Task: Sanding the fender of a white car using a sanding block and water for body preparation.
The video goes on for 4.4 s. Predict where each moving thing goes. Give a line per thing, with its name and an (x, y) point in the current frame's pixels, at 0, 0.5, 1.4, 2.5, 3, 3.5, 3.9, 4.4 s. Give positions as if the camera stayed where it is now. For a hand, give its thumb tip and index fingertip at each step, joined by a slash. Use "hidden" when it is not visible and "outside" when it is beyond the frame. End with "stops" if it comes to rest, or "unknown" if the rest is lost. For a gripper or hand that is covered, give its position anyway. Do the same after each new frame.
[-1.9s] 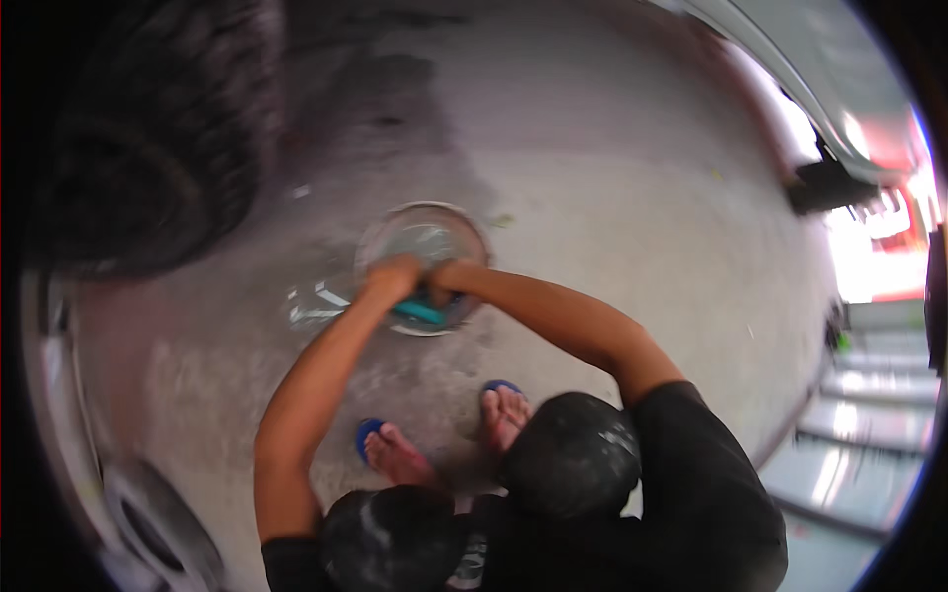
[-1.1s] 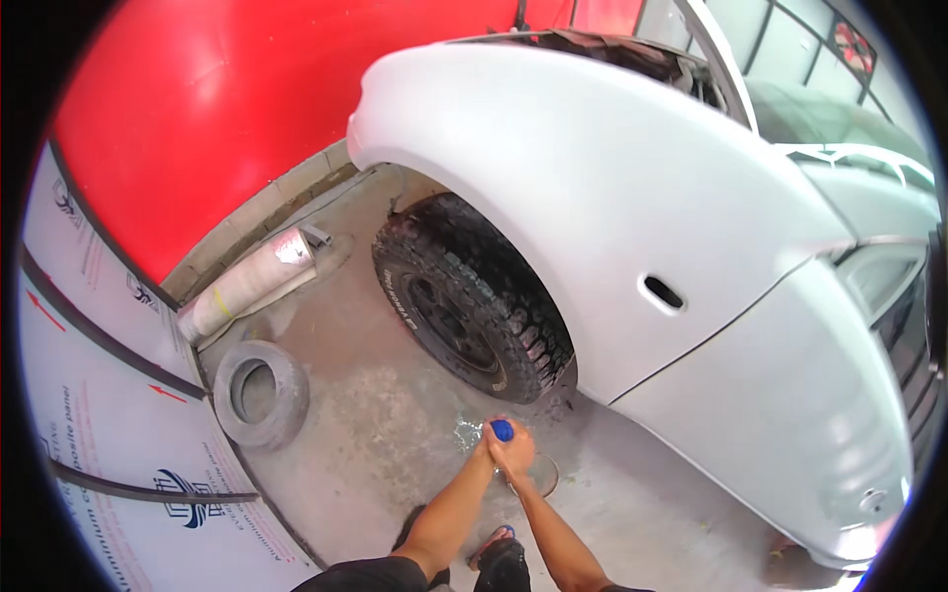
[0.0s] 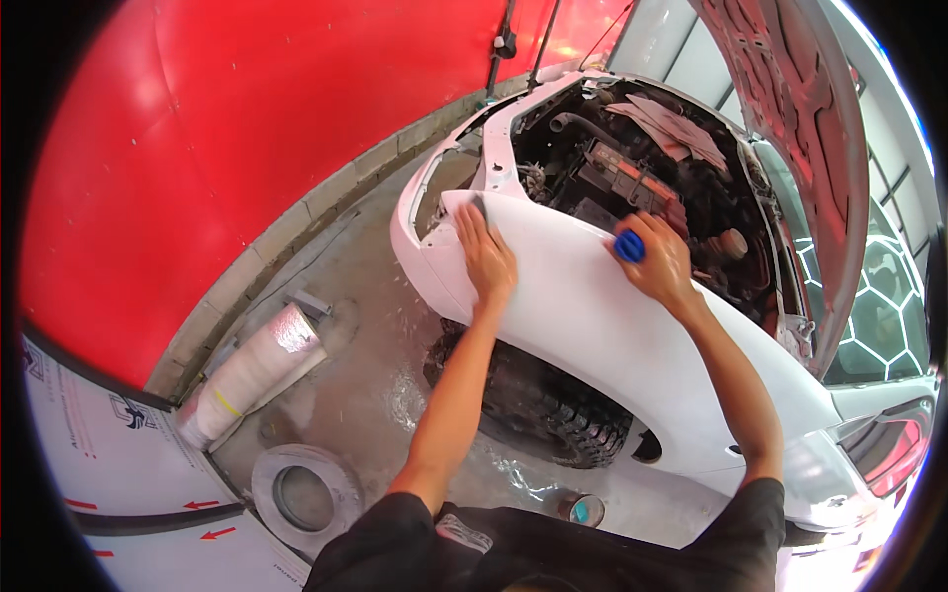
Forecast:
sanding block with gray sandpaper: (477, 210) (451, 191) (462, 203) (479, 200) (458, 192) (452, 195) (495, 192) (483, 202)
left hand: (485, 215)/(461, 194) (464, 208)/(457, 195) (463, 211)/(452, 194) (477, 212)/(468, 194) (473, 209)/(466, 192) (472, 217)/(465, 210) (507, 216)/(486, 188) (509, 212)/(475, 186)
right hand: (610, 242)/(625, 234) (617, 250)/(631, 243) (619, 249)/(634, 247) (619, 247)/(635, 245) (619, 249)/(633, 244) (618, 246)/(633, 244) (615, 247)/(634, 244) (628, 256)/(624, 232)

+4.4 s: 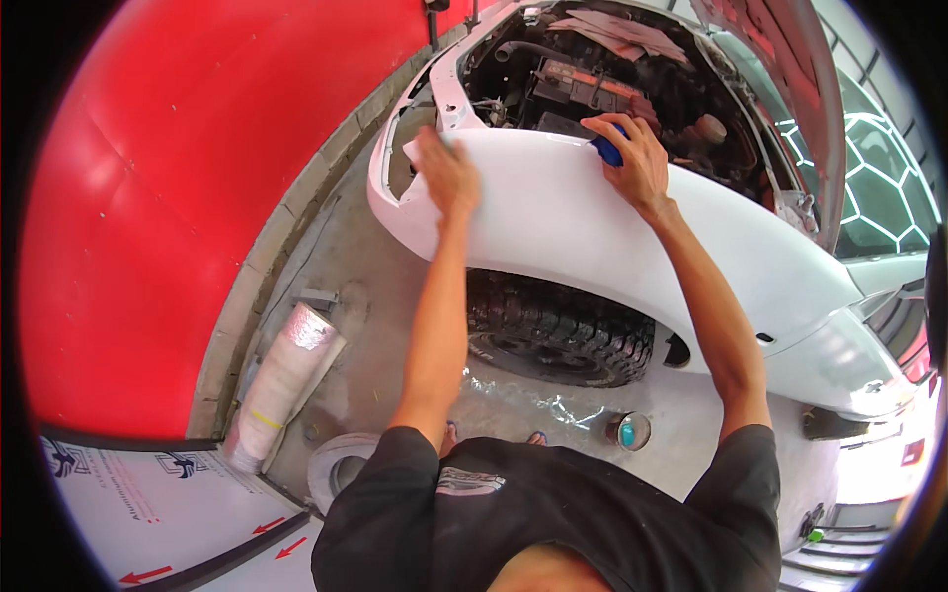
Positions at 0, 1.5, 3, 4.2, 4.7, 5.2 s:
blue sponge cloth: (609, 148) (697, 145) (691, 146) stops
sanding block with gray sandpaper: (443, 144) (483, 152) (448, 155) (437, 144) (505, 165) (435, 147)
left hand: (471, 145)/(432, 131) (479, 166)/(461, 141) (458, 173)/(439, 154) (467, 166)/(448, 147) (498, 179)/(483, 150) (454, 171)/(434, 156)
right hand: (600, 155)/(587, 133) (682, 132)/(693, 138) stops

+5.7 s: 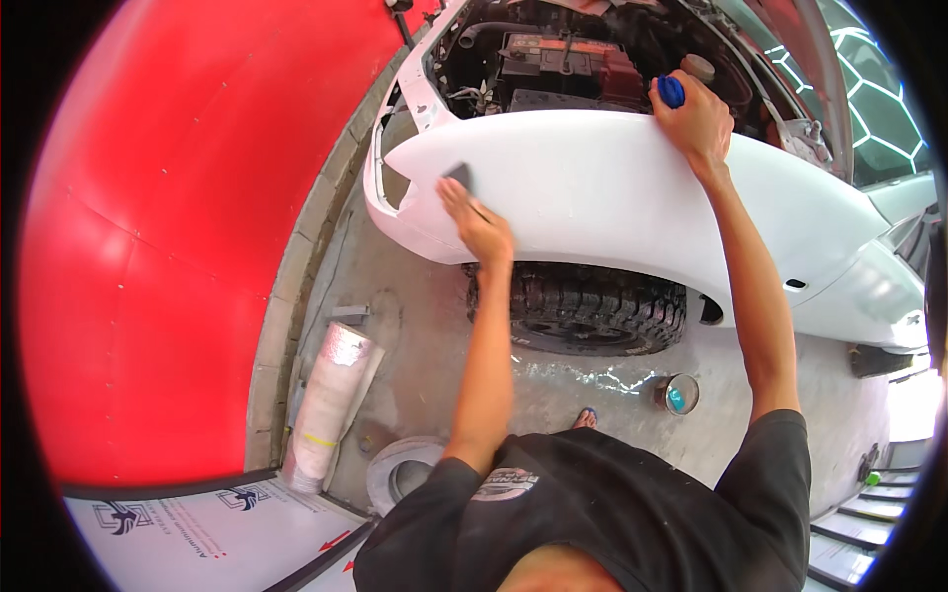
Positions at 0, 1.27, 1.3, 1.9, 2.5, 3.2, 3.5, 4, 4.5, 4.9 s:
sanding block with gray sandpaper: (458, 178) (455, 182) (460, 185) (405, 158) (396, 154) (409, 156) (401, 155) (472, 121) (403, 152) (435, 162)
left hand: (464, 186)/(438, 169) (449, 185)/(426, 171) (461, 189)/(437, 173) (420, 173)/(403, 168) (417, 163)/(393, 153) (438, 157)/(404, 155) (427, 154)/(402, 157) (492, 138)/(443, 125) (427, 147)/(396, 153) (453, 174)/(424, 165)

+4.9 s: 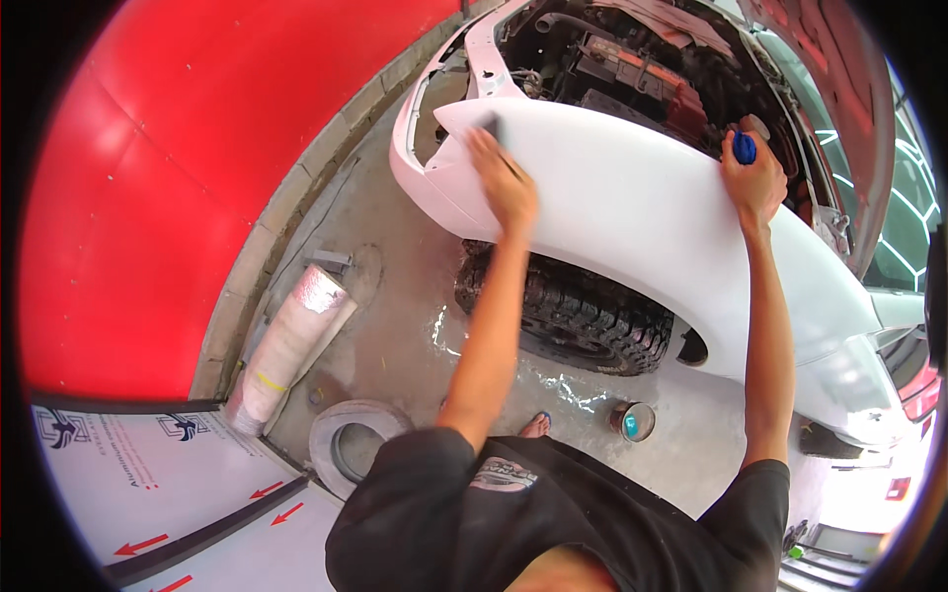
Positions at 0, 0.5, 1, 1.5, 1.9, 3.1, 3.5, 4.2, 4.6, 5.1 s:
sanding block with gray sandpaper: (489, 130) (453, 169) (476, 198) (434, 174) (441, 178) (467, 194) (473, 157) (491, 153) (458, 119) (488, 141)
left hand: (504, 148)/(475, 129) (475, 190)/(454, 175) (476, 201)/(455, 185) (451, 191)/(437, 182) (461, 194)/(441, 184) (463, 198)/(449, 179) (489, 189)/(470, 167) (498, 169)/(482, 144) (484, 144)/(465, 126) (490, 148)/(470, 127)

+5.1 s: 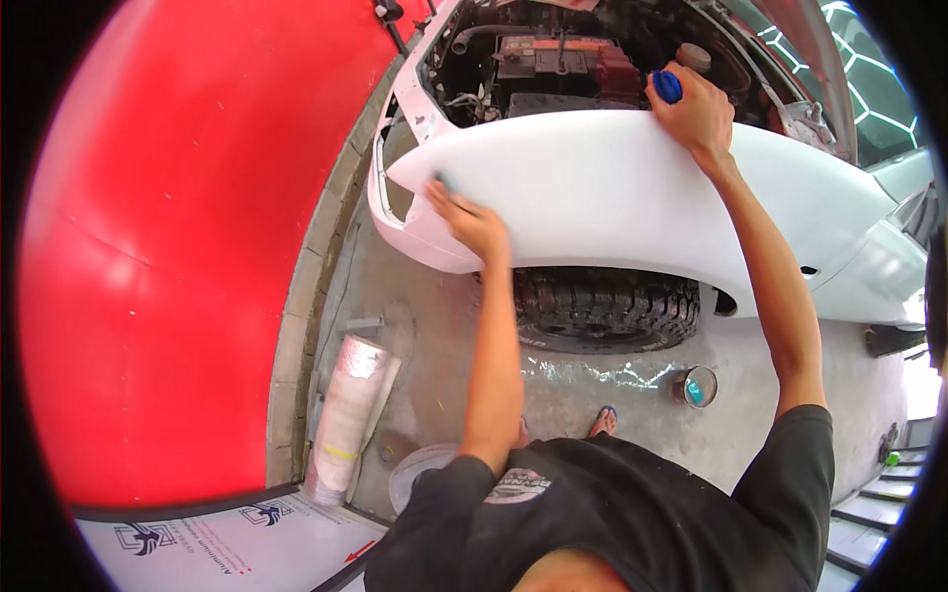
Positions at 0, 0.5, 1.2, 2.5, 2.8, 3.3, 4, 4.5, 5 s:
blue sponge cloth: (667, 86) (666, 86) (663, 85) (662, 86) (664, 85) (665, 86) (676, 86) (442, 214) (467, 175)
sanding block with gray sandpaper: (440, 184) (426, 167) (405, 168) (413, 172) (430, 173) (444, 191) (404, 236) (476, 240) (412, 226)
left hand: (443, 189)/(419, 177) (441, 176)/(415, 161) (430, 173)/(412, 160) (427, 179)/(405, 169) (449, 190)/(423, 175) (457, 207)/(432, 196) (425, 232)/(406, 224) (479, 243)/(456, 236) (440, 233)/(424, 230)
right hand: (653, 83)/(665, 82) (652, 85)/(663, 81) (654, 86)/(663, 78) (652, 88)/(661, 80) (653, 86)/(663, 84) (650, 80)/(665, 83) (659, 80)/(650, 58) (441, 209)/(451, 204) (465, 176)/(456, 173)

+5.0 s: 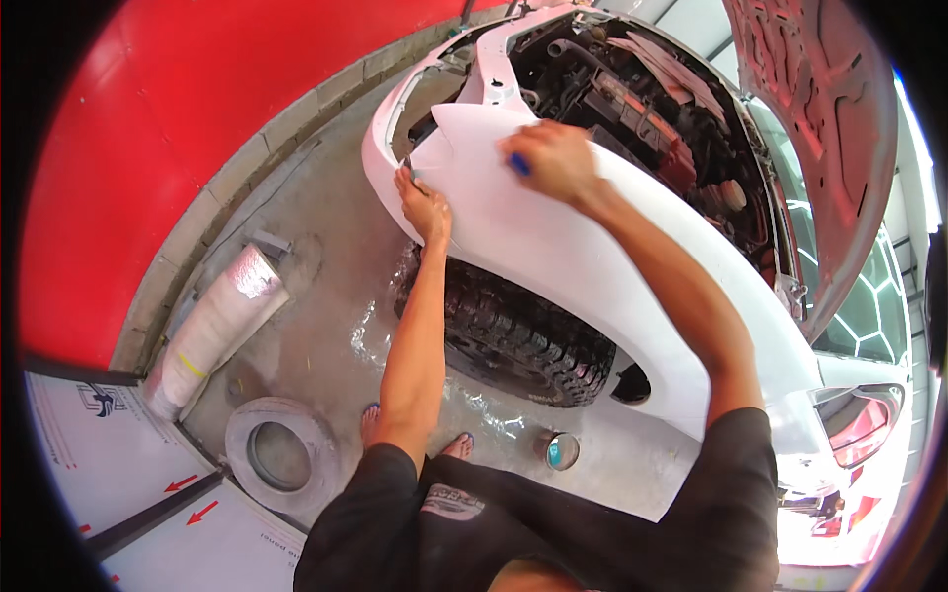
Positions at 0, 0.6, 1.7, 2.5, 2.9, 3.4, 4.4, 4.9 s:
blue sponge cloth: (518, 163) (669, 168) (663, 166) (661, 164) (660, 163) (659, 161) (641, 142) (640, 142)
sanding block with gray sandpaper: (410, 173) (431, 182) (463, 127) (506, 173) (491, 152) (447, 114) (437, 102) (427, 106)
left hand: (435, 196)/(418, 184) (447, 199)/(432, 177) (479, 167)/(460, 142) (507, 180)/(493, 149) (492, 159)/(479, 129) (461, 140)/(447, 119) (439, 109)/(433, 100) (440, 102)/(435, 92)
right hand: (516, 163)/(510, 154) (658, 149)/(666, 170) (656, 151)/(660, 166) (655, 150)/(659, 167) (655, 150)/(658, 168) (655, 150)/(659, 167) (639, 144)/(644, 153) (638, 149)/(643, 160)

